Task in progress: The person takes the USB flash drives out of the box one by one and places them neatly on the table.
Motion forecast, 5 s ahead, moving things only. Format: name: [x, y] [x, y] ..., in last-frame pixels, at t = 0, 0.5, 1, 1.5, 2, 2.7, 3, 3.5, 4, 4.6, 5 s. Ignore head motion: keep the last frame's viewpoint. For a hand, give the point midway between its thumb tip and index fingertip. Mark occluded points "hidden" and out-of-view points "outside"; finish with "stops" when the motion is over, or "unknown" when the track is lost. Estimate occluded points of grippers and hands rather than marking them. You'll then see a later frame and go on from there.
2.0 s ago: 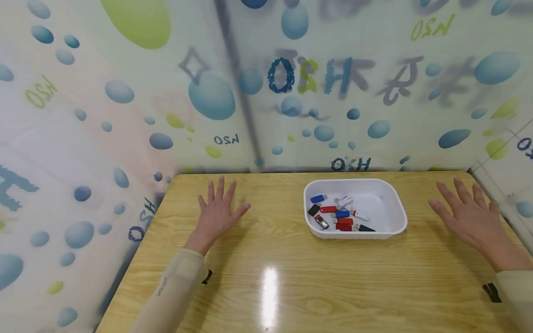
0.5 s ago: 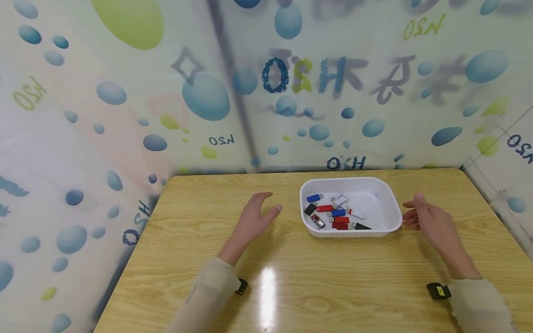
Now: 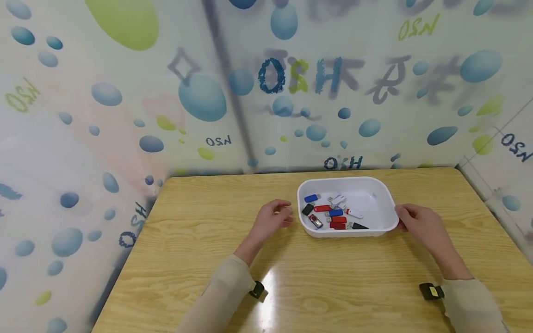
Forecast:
white plastic box: [348, 206] [336, 208] [324, 208] stops
white USB drive with silver plug: [337, 199] [337, 199] [337, 199] [337, 199] [337, 199] [322, 200] [317, 200] [312, 201] [317, 198] [335, 196] [356, 200]
left hand: [287, 206] [284, 210] [273, 210] stops
right hand: [392, 209] [378, 212] [365, 212] [361, 196] [319, 195] [307, 205] [307, 206] [310, 204] [318, 202] [336, 202] [356, 206]

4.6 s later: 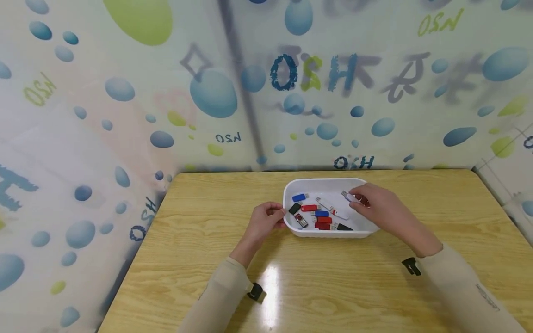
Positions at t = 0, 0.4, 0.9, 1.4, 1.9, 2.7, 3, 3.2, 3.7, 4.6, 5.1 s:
white USB drive with silver plug: [350, 197] [371, 202] [397, 215] [397, 228] [393, 234] [393, 236] [395, 242] stops
right hand: [346, 202] [367, 207] [392, 220] [392, 231] [390, 239] [391, 238] [392, 220] [385, 210] [351, 208] [326, 216] [326, 222]

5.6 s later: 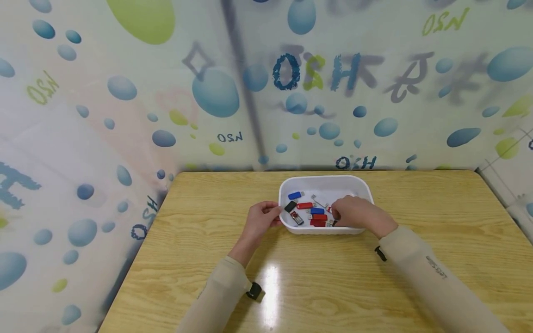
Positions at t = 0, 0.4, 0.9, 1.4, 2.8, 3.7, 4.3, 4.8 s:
black USB drive: [336, 222] [336, 220] [339, 214] [350, 202] [415, 212] [421, 223] [415, 230] [413, 232]
right hand: [331, 225] [332, 225] [336, 219] [346, 207] [410, 217] [417, 228] [413, 233] [410, 236]

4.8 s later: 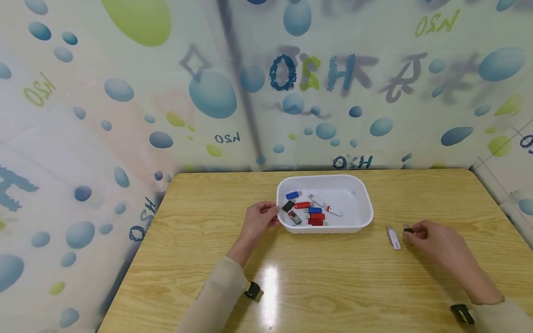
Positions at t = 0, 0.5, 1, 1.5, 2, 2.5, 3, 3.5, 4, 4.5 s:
black USB drive: [409, 229] [407, 233] [406, 235] [407, 235] [407, 234] [408, 240] stops
right hand: [406, 234] [404, 239] [404, 244] [404, 243] [407, 241] [388, 212] [352, 207] [332, 203] [321, 206] [323, 210]

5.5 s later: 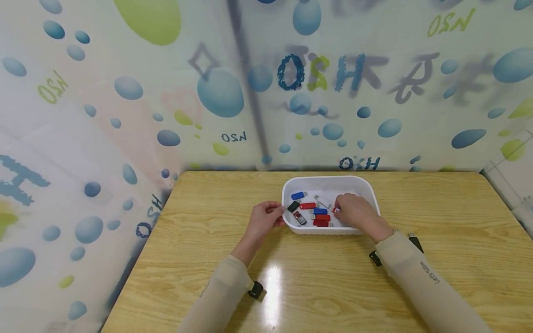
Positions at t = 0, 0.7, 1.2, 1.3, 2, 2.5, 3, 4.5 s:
white USB drive with red end: [337, 210] [348, 201] [371, 198] [374, 198] [406, 198] [423, 204] [432, 216] [431, 238]
right hand: [332, 214] [342, 206] [365, 204] [369, 203] [398, 202] [416, 208] [426, 219] [428, 241]

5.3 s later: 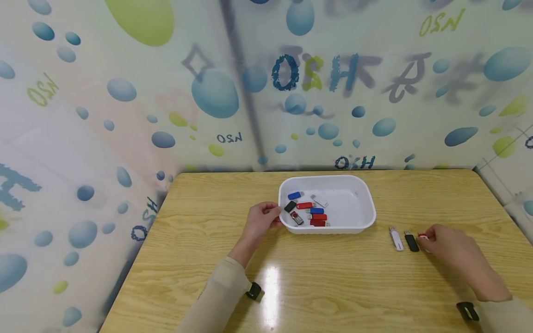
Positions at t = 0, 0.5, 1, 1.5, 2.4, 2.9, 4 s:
right hand: [419, 242] [420, 241] [420, 239] [421, 231] [401, 211] [365, 207] [314, 219]

